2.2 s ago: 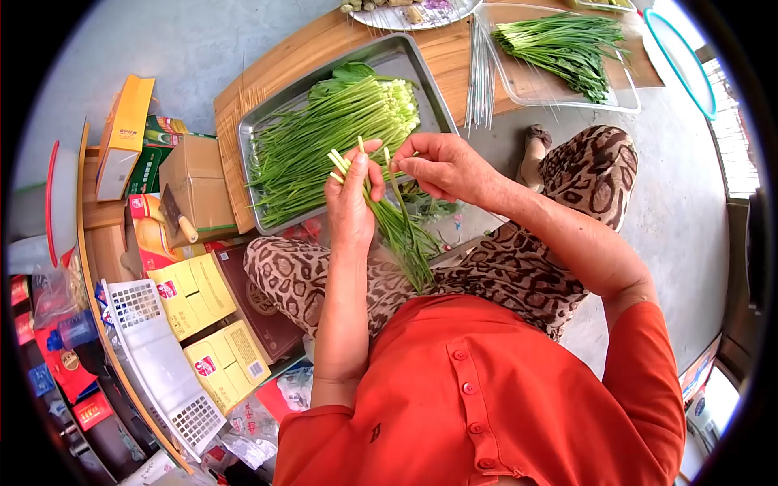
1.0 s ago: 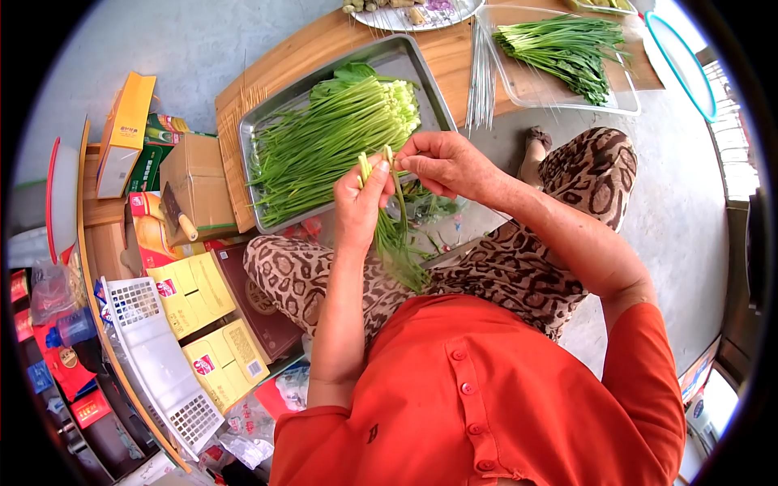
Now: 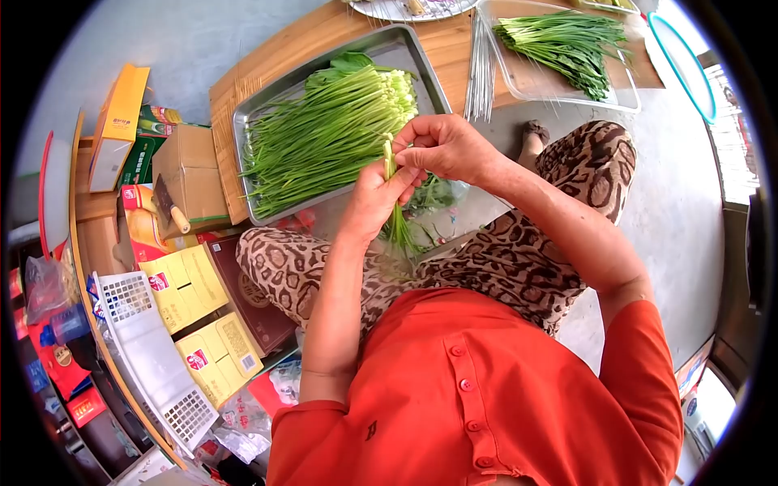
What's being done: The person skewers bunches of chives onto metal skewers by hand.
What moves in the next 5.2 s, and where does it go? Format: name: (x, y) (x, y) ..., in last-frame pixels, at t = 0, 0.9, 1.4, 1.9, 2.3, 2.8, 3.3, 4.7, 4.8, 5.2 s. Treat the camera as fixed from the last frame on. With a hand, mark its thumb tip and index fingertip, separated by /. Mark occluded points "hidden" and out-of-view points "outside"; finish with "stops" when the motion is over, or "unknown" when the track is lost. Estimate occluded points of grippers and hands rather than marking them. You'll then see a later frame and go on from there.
metal skewer threaded with chives: (393, 158) (395, 162) (394, 162) (394, 162) (394, 163) (410, 163) (398, 152) (415, 95) (415, 97) (414, 108)
small bunch of chives: (394, 204) (363, 186) (365, 186) (367, 186) (369, 187) (375, 200) (370, 204) (390, 236) (389, 233) (394, 231)
left hand: (414, 165)/(422, 169) (358, 146)/(361, 137) (363, 146)/(363, 136) (365, 147)/(366, 139) (369, 151)/(371, 142) (381, 157)/(379, 147) (362, 146)/(374, 143) (405, 236)/(406, 233) (408, 235)/(408, 235) (423, 234)/(425, 227)

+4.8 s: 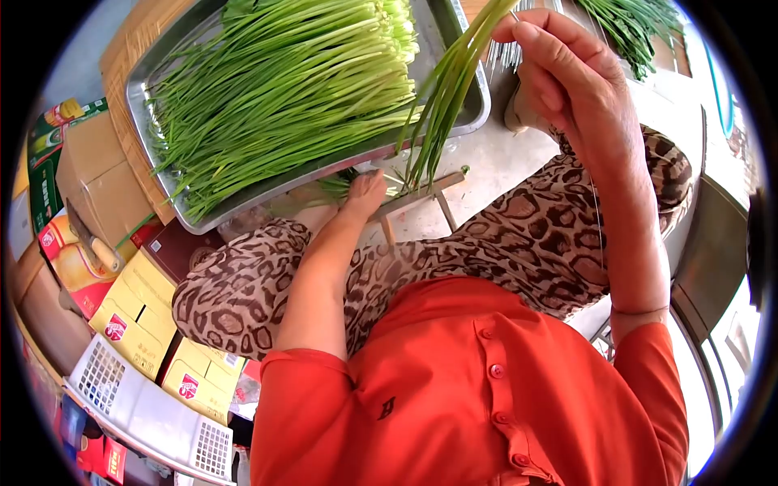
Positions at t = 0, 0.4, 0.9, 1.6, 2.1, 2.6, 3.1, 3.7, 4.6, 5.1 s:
metal skewer threaded with chives: (468, 55) (482, 92) (711, 186) (508, 423) (412, 394) (406, 374) (314, 368) (290, 303) (310, 302) (321, 267)
small bunch of chives: (355, 183) (373, 200) (280, 305) (222, 340) (213, 305) (226, 298) (256, 318) (261, 314) (266, 318) (288, 291)
left hand: (380, 184)/(379, 182) (412, 203)/(413, 192) (265, 287)/(260, 271) (130, 332)/(127, 226) (119, 280)/(124, 224) (140, 266)/(153, 214) (191, 279)/(215, 222) (213, 273)/(239, 221) (238, 276)/(263, 232) (301, 234)/(299, 212)
right hand: (530, 26)/(495, 34) (541, 52)/(502, 56) unknown

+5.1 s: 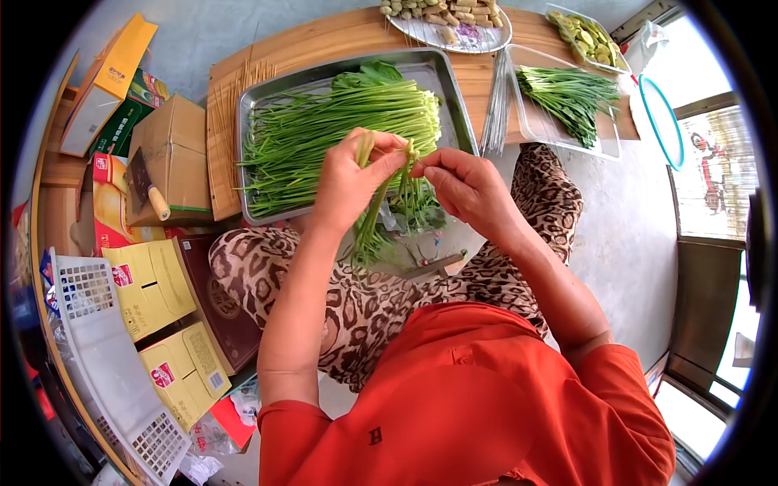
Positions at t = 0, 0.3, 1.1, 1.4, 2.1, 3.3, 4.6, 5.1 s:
metal skewer threaded with chives: (410, 168) (417, 148) (417, 170) (415, 173) (415, 175) (418, 153) (420, 179) (419, 180)
small bunch of chives: (371, 204) (370, 205) (370, 206) (371, 206) (371, 208) (385, 223) (376, 210) (375, 211)
left hand: (401, 157)/(400, 153) (417, 173)/(403, 163) (395, 145)/(402, 142) (398, 148)/(401, 145) (399, 149)/(395, 142) (435, 183)/(433, 195) (398, 147)/(412, 146) (398, 149)/(412, 149)
right hand: (429, 174)/(419, 179) (426, 161)/(425, 162) (451, 175)/(434, 181) (446, 179)/(428, 187) (445, 181)/(428, 189) (429, 167)/(425, 165) (451, 186)/(435, 195) (448, 186)/(432, 195)

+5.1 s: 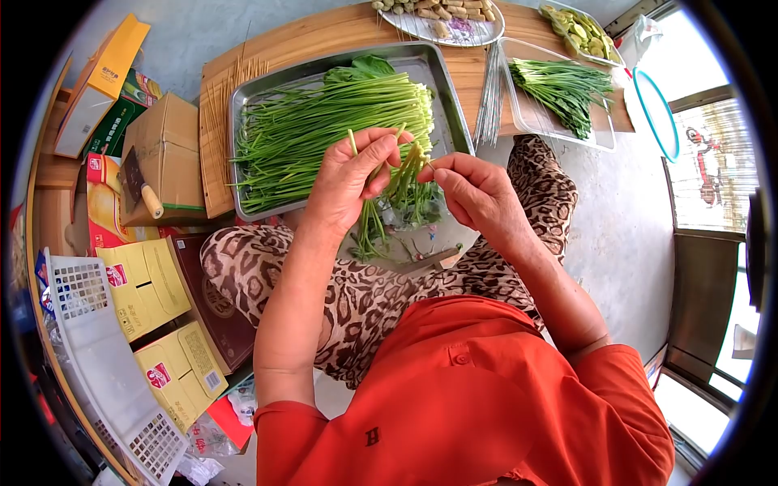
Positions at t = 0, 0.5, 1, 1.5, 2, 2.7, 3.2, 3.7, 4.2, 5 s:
metal skewer threaded with chives: (411, 168) (411, 169) (415, 173) (422, 182) (416, 165) (425, 179) (422, 179) (419, 179) (417, 179) (468, 215)
small bunch of chives: (367, 200) (366, 205) (373, 194) (381, 203) (380, 189) (361, 194) (365, 196) (363, 196) (390, 179) hidden
left hand: (389, 138)/(404, 137) (394, 144)/(406, 142) (411, 153)/(423, 152) (424, 170)/(431, 174) (396, 157)/(396, 137) (382, 136)/(391, 132) (382, 135)/(392, 131) (385, 138)/(391, 134) (404, 154)/(408, 152) (394, 124)/(395, 108)
right hand: (440, 174)/(425, 183) (440, 172)/(422, 181) (444, 166)/(425, 184) (447, 175)/(437, 191) (423, 165)/(424, 172) (456, 184)/(440, 196) unknown

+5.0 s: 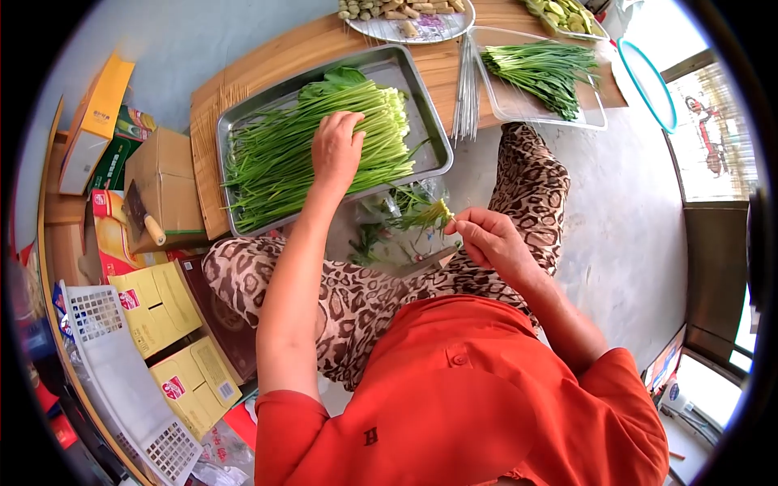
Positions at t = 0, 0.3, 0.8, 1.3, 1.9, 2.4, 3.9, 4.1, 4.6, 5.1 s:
metal skewer threaded with chives: (435, 215) (443, 218) (440, 225) (443, 234) (413, 130) (401, 139) hidden (396, 185) stops
small bunch of chives: hidden (324, 133) (311, 131) (210, 140) (370, 199) (365, 207) (346, 201) (346, 201) (338, 205) (343, 210)
left hand: (363, 133)/(360, 117) (364, 134)/(360, 120) (338, 118)/(332, 108) (236, 108)/(232, 84) (392, 165)/(400, 152) (397, 164)/(389, 161) (355, 147)/(365, 142) (354, 147)/(365, 142) (354, 153)/(363, 148) (376, 165)/(382, 165)
right hand: (461, 222)/(450, 234) (470, 230)/(460, 241) (469, 238)/(458, 249) (475, 245)/(464, 262) (423, 148)/(420, 149) (411, 152)/(412, 157) unknown

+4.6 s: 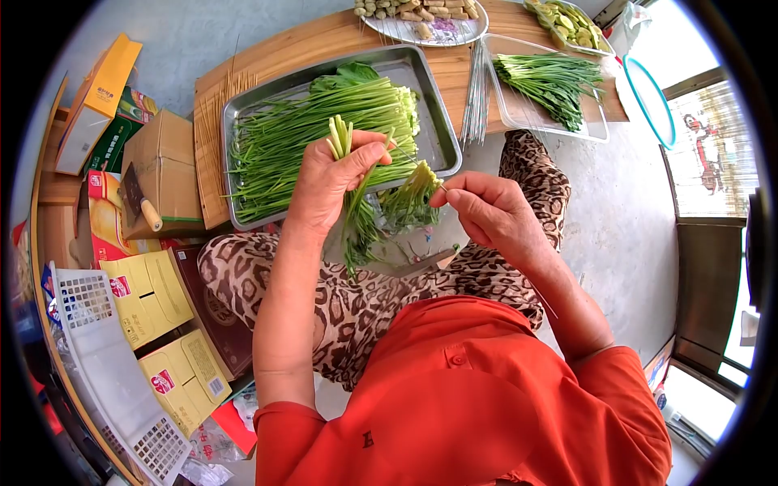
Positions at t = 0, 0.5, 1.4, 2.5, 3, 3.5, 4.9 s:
metal skewer threaded with chives: (421, 185) (418, 181) (425, 142) (422, 185) (422, 183) hidden (424, 148)
small bunch of chives: (355, 197) (360, 203) (383, 208) (366, 194) (366, 194) (367, 194) (377, 205)
left hand: (379, 144)/(386, 141) (398, 159)/(404, 159) (419, 168)/(425, 171) (385, 143)/(392, 141) (386, 145)/(393, 142) (391, 150)/(394, 145) (408, 168)/(408, 184)
right hand: (453, 192)/(437, 205) (447, 187)/(433, 202) (440, 155)/(439, 165) (450, 198)/(438, 207) (449, 197)/(438, 206) unknown

